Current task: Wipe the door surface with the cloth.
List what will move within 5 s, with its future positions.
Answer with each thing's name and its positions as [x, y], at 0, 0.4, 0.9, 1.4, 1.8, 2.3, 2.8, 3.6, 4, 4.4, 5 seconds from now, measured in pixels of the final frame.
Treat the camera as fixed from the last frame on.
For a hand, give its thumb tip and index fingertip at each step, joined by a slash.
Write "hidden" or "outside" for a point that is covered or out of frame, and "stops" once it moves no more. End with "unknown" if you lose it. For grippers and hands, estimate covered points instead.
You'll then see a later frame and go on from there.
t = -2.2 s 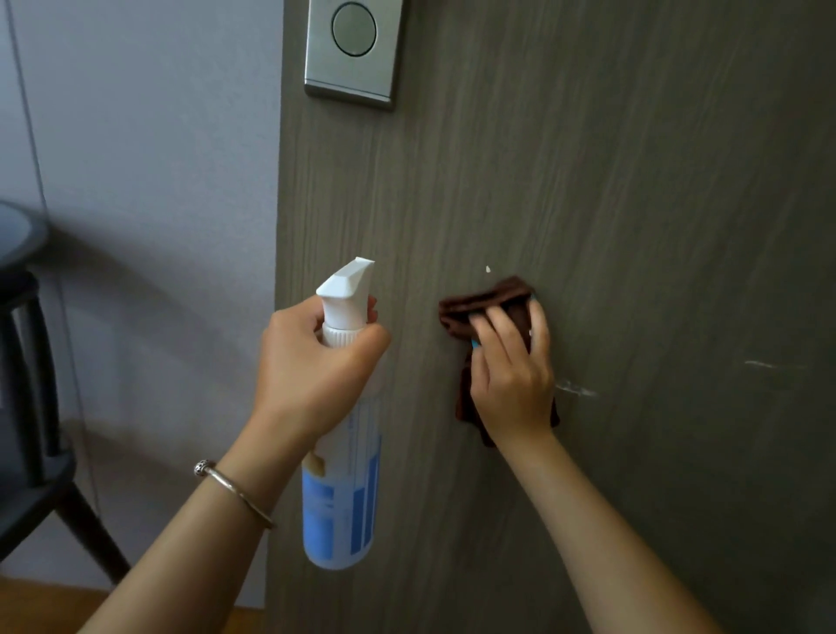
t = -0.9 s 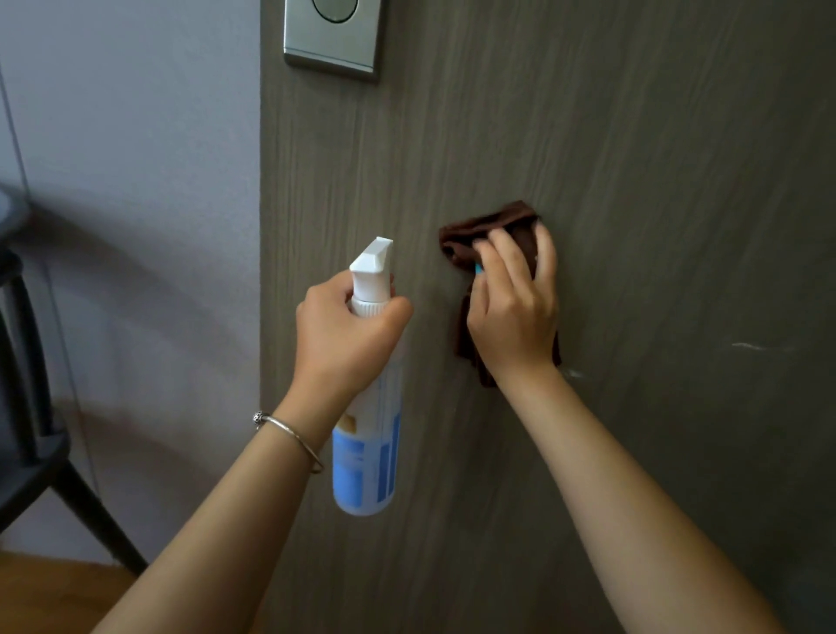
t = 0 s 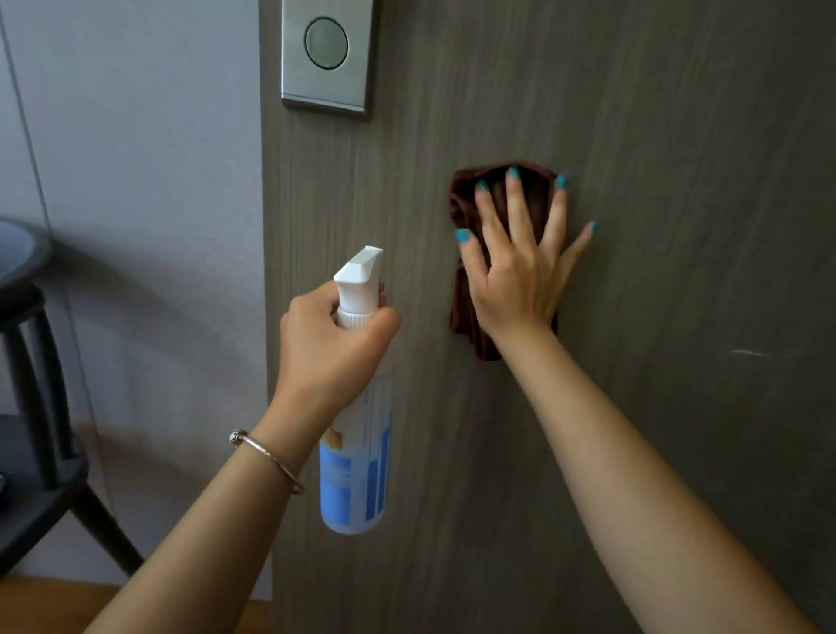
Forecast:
white spray bottle with blue label: [358, 403] [365, 428] [360, 414] [406, 412] [395, 460] [432, 471] [455, 481] [433, 518] [413, 505] [413, 517] [608, 501]
brown cloth: [503, 248] [496, 340] [505, 237] [505, 307] [446, 380] [607, 404] [516, 396] [593, 426] [505, 415] [504, 414] [616, 408]
left hand: [389, 309]/[389, 308] [392, 342]/[387, 344] [387, 325]/[385, 319] [421, 333]/[408, 337] [403, 375]/[389, 374] [441, 386]/[433, 378] [474, 398]/[455, 388] [448, 424]/[450, 413] [423, 409]/[425, 397] [430, 426]/[424, 413] [620, 421]/[597, 433]
right hand: [468, 230]/[486, 190] [460, 327]/[478, 288] [485, 229]/[500, 184] [479, 306]/[493, 271] [427, 382]/[418, 353] [586, 394]/[594, 363] [508, 397]/[499, 365] [579, 422]/[578, 390] [491, 416]/[483, 384] [488, 424]/[478, 389] [599, 402]/[597, 376]

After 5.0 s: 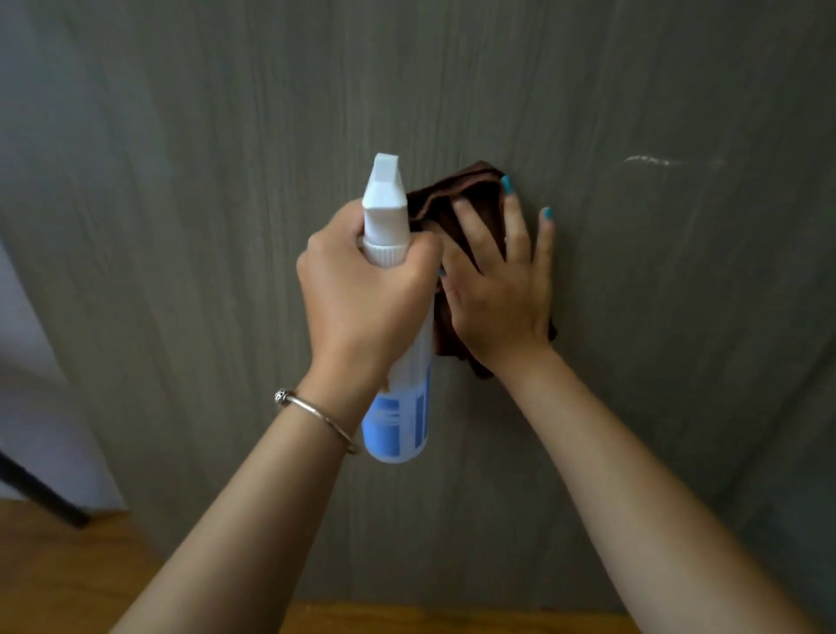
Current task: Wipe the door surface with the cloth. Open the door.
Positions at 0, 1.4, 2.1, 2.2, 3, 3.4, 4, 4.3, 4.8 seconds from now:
white spray bottle with blue label: [402, 350] [527, 297] [237, 328] [165, 347] outside outside hidden hidden hidden
brown cloth: [473, 255] [673, 214] [505, 296] [430, 310] [279, 351] [199, 254] hidden hidden hidden
left hand: [416, 234]/[392, 259] [546, 182]/[520, 195] [224, 199]/[228, 186] [150, 229]/[161, 217] outside/[5, 315] outside unknown
right hand: [453, 250]/[443, 210] [658, 205]/[663, 175] [476, 282]/[491, 258] [396, 298]/[410, 271] [274, 337]/[260, 306] [205, 250]/[196, 190] unknown

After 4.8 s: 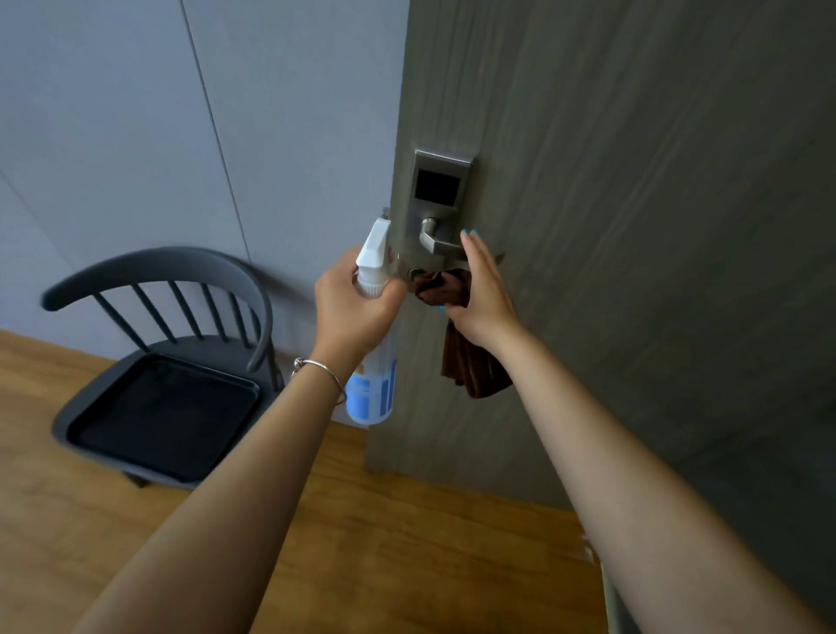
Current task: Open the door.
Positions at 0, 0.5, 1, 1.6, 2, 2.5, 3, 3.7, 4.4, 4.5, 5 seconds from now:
white spray bottle with blue label: [375, 350] [310, 309] [290, 314] [296, 442] [303, 561] outside outside outside outside outside outside
brown cloth: [462, 329] [442, 316] [438, 358] [462, 511] outside outside outside outside outside outside outside
grey-brown wooden door: [601, 235] [601, 235] [601, 235] [601, 235] [601, 235] outside outside outside outside outside outside
left hand: [396, 278]/[392, 262] [343, 250]/[340, 238] [332, 255]/[327, 233] [351, 369]/[356, 340] [383, 496]/[395, 462] outside/[503, 596] outside outside outside outside outside
right hand: [446, 302]/[467, 231] [430, 283]/[444, 244] [434, 326]/[449, 288] [465, 465]/[493, 409] outside/[601, 576] outside outside outside outside outside unknown

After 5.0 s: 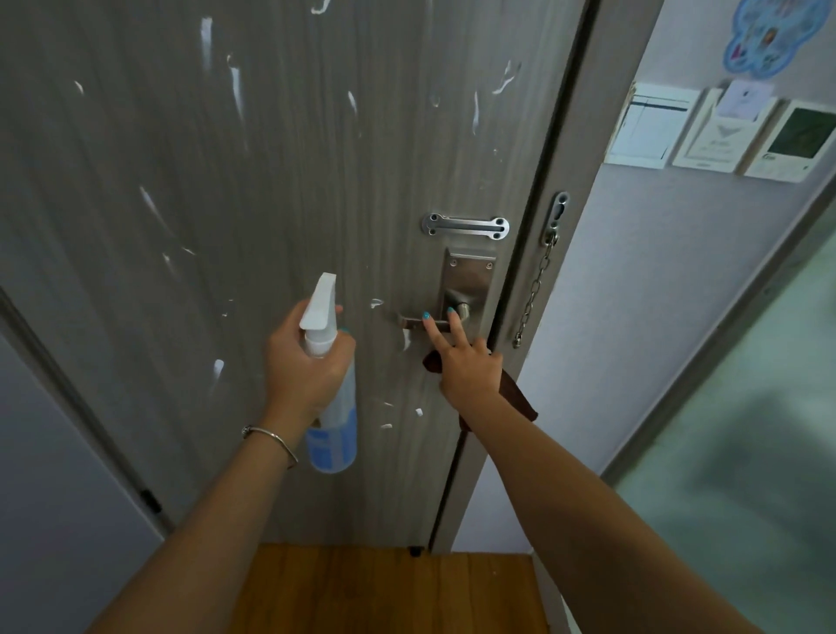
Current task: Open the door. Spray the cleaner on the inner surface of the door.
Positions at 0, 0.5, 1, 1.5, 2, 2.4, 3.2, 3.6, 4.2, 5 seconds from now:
white spray bottle with blue label: [334, 396] [317, 395] [281, 403] [67, 276] outside outside outside outside outside outside
brown cloth: [478, 388] [474, 392] [441, 403] [311, 310] [89, 172] [127, 185] [65, 176] [53, 182] [12, 82] outside
grey-brown wooden door: [300, 229] [300, 236] [291, 32] stops
left hand: [341, 333]/[339, 309] [323, 332]/[322, 307] [284, 324]/[278, 299] [69, 129]/[60, 116] outside outside outside outside outside outside
right hand: [448, 379]/[431, 313] [450, 371]/[429, 309] [434, 365]/[439, 294] [315, 271]/[307, 227] [120, 121]/[52, 40] [155, 151]/[85, 68] [97, 159]/[23, 88] [88, 155]/[16, 85] [47, 84]/outside outside

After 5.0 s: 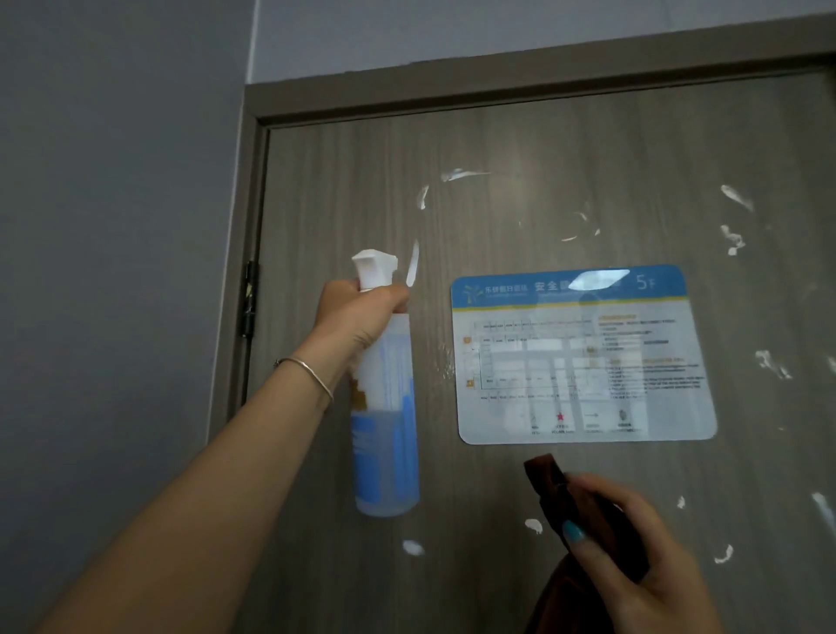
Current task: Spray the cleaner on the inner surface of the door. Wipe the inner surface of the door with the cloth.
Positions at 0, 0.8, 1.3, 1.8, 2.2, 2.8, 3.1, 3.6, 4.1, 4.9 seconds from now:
white spray bottle with blue label: [383, 386] [383, 381] [392, 341] [401, 305] [407, 278] [393, 284] [399, 282] [433, 260] [473, 266] [519, 313]
brown cloth: [581, 549] [605, 538] [585, 423] [570, 343] [562, 295] [562, 291] [562, 296] [580, 318] [621, 338] [652, 363]
right hand: [557, 543]/[565, 503] [573, 548]/[586, 500] unknown

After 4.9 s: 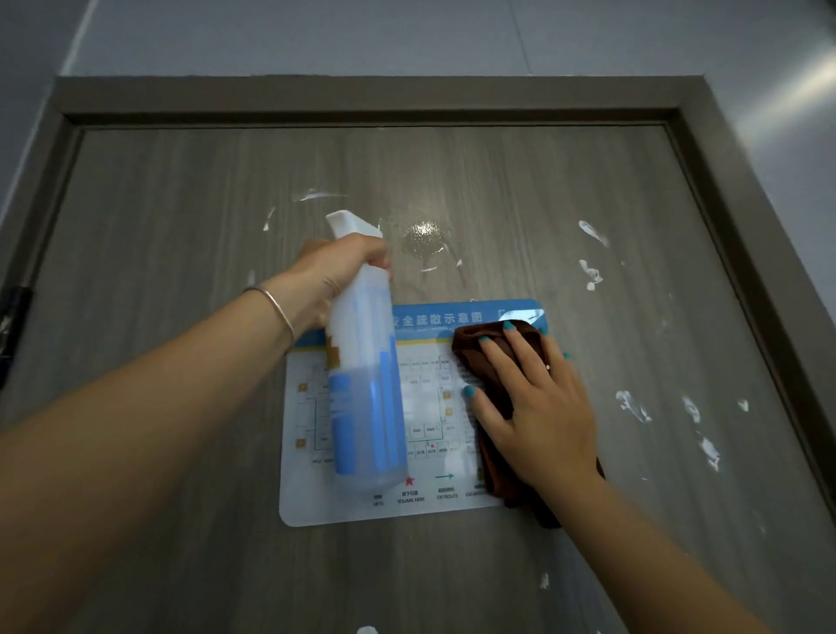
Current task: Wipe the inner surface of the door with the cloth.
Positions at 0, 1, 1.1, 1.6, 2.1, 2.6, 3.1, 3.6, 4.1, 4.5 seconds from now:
white spray bottle with blue label: [364, 353] [481, 388] [503, 386] [587, 319] [587, 328] [571, 353] [569, 398] [599, 480] [688, 588] [701, 624]
brown cloth: [512, 408] [593, 440] [602, 445] [628, 504] [627, 508] [662, 542] [683, 536] [708, 560] [821, 578] outside
left hand: [391, 275]/[385, 266] [520, 295]/[489, 285] [542, 291]/[501, 283] [620, 237]/[614, 236] [623, 252]/[609, 250] [599, 272]/[593, 264] [591, 307]/[588, 300] [642, 372]/[617, 366] [688, 456]/[682, 458] [682, 475]/[676, 480]
right hand: [477, 387]/[491, 340] [580, 408]/[569, 377] [582, 420]/[566, 388] [582, 478]/[561, 455] [587, 484]/[564, 459] [618, 519]/[595, 491] [653, 522]/[626, 482] [694, 544]/[668, 499] [800, 539]/[761, 488] outside/[816, 495]

